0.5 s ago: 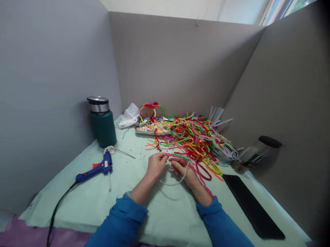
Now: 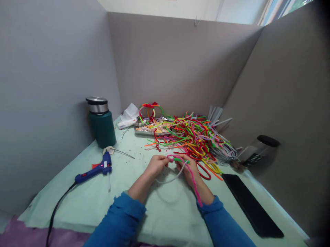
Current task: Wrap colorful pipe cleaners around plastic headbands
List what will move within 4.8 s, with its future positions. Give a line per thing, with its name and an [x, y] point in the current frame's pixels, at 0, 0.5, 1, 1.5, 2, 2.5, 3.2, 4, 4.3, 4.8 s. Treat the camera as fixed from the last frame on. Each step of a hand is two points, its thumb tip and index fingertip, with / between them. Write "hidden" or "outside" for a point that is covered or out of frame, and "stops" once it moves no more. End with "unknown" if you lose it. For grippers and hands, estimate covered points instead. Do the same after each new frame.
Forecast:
white plastic headband with green fuzzy section: [180, 161] [187, 179] [188, 181] [191, 181] [189, 176] [188, 163] [182, 155] [183, 157] [178, 154] [185, 171]
pink pipe cleaner: [190, 172] [177, 191] [179, 159] [180, 159] [180, 160] [180, 154] [173, 160] [173, 158] [173, 165] [169, 177]
left hand: [171, 159]/[170, 166] [175, 169]/[171, 175] [177, 169]/[177, 171] [178, 166]/[179, 169] [179, 164]/[179, 162] [174, 155]/[173, 158] [171, 152]/[168, 159] [169, 155]/[171, 159] [166, 153]/[167, 160] [176, 164]/[172, 171]
right hand: [176, 158]/[173, 157] [174, 167]/[173, 167] [177, 158]/[179, 161] [178, 158]/[181, 162] [177, 159]/[178, 163] [181, 158]/[179, 159] [176, 162]/[175, 161] [173, 161]/[173, 161] [173, 159]/[175, 155] [176, 162]/[173, 156]

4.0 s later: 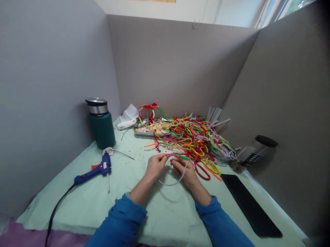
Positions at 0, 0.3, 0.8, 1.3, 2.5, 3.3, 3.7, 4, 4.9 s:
white plastic headband with green fuzzy section: [182, 158] [177, 154] [185, 172] [188, 182] [189, 174] [184, 161] [186, 164] [181, 158] [184, 186]
pink pipe cleaner: [172, 158] [172, 166] [168, 177] [182, 155] [181, 156] [175, 157] [174, 159] [176, 167] [163, 179]
left hand: [169, 155]/[171, 160] [166, 154]/[167, 161] [175, 164]/[171, 172] [176, 170]/[174, 174] [175, 160]/[176, 160] [169, 155]/[171, 155] [169, 159]/[173, 155] [168, 156]/[170, 160] [172, 170]/[166, 174]

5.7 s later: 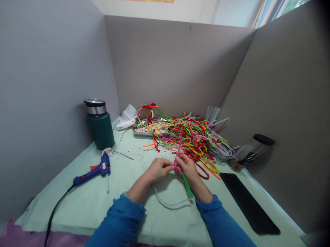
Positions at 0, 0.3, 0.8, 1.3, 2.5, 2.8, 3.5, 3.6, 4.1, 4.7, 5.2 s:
white plastic headband with green fuzzy section: [187, 185] [189, 178] [188, 168] [185, 163] [183, 162] [182, 163] [183, 187] [185, 186] [187, 184] [191, 185] [188, 169]
pink pipe cleaner: [178, 154] [179, 155] [176, 157] [172, 157] [172, 157] [174, 160] [178, 183] [179, 181] [177, 165] [180, 164] [178, 157]
left hand: [176, 166]/[176, 172] [175, 162]/[176, 164] [171, 156]/[172, 160] [169, 156]/[171, 154] [168, 157]/[167, 164] [170, 159]/[169, 166] [172, 172]/[165, 176] [173, 171]/[165, 176] [173, 167]/[170, 173] [176, 165]/[178, 167] [171, 156]/[173, 159]
right hand: [176, 157]/[177, 160] [177, 157]/[178, 161] [174, 161]/[172, 164] [173, 161]/[172, 165] [171, 161]/[171, 157] [175, 158]/[173, 157] [171, 172]/[170, 171] [171, 169]/[170, 169] [173, 160]/[175, 165] [176, 159]/[178, 163] [174, 160]/[173, 164]

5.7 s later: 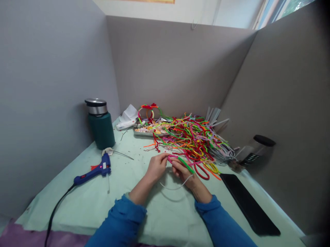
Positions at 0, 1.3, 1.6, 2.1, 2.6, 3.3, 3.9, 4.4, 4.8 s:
white plastic headband with green fuzzy section: [186, 165] [186, 186] [186, 191] [189, 187] [191, 172] [188, 168] [185, 168] [184, 179] [185, 188]
pink pipe cleaner: [174, 159] [177, 179] [176, 166] [178, 167] [180, 159] [176, 159] [175, 162] [176, 174] [173, 179]
left hand: [167, 158]/[173, 156] [170, 169]/[164, 174] [173, 171]/[168, 177] [174, 168]/[175, 173] [172, 159]/[173, 163] [169, 158]/[173, 157] [168, 158]/[170, 164] [169, 165]/[166, 171] [171, 170]/[168, 176]

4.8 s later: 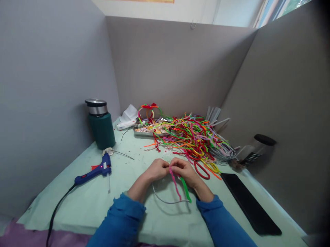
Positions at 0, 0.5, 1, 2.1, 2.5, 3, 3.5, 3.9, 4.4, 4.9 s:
white plastic headband with green fuzzy section: [186, 188] [187, 186] [190, 184] [187, 168] [185, 169] [187, 170] [185, 167] [186, 167] [186, 170] [184, 179]
pink pipe cleaner: [174, 178] [177, 164] [179, 162] [177, 156] [176, 162] [177, 162] [165, 157] [167, 155] [167, 155] [168, 157]
left hand: [172, 169]/[168, 176] [174, 166]/[174, 170] [175, 162]/[175, 167] [167, 157]/[172, 154] [168, 157]/[169, 154] [168, 159]/[172, 162] [168, 157]/[165, 165] stops
right hand: [172, 168]/[172, 167] [176, 159]/[178, 161] [177, 159]/[178, 163] [172, 165]/[171, 165] [173, 163]/[172, 160] [174, 161]/[174, 157] [172, 161]/[173, 160] [175, 158]/[173, 159] [174, 159]/[173, 159] [172, 161]/[174, 168]

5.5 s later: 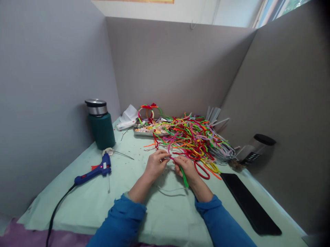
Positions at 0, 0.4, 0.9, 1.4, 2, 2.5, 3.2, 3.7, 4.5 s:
white plastic headband with green fuzzy section: [185, 178] [185, 178] [186, 179] [185, 178] [182, 158] [179, 154] [186, 165] stops
pink pipe cleaner: [168, 156] [170, 155] [171, 155] [174, 160] [170, 153] [169, 154] [174, 156] [174, 160] [167, 159]
left hand: [168, 159]/[172, 156] [169, 159]/[173, 158] [171, 160]/[173, 159] [170, 159]/[173, 160] [168, 152]/[167, 154] [170, 155]/[167, 161] [167, 159]/[172, 157] [168, 159]/[170, 165] [171, 160]/[167, 165]
right hand: [174, 158]/[177, 166] [175, 159]/[177, 167] [175, 159]/[177, 167] [176, 158]/[177, 167] [174, 158]/[170, 161] [175, 157]/[174, 165] [175, 161]/[172, 169] [173, 160]/[172, 159] [173, 162]/[171, 161]

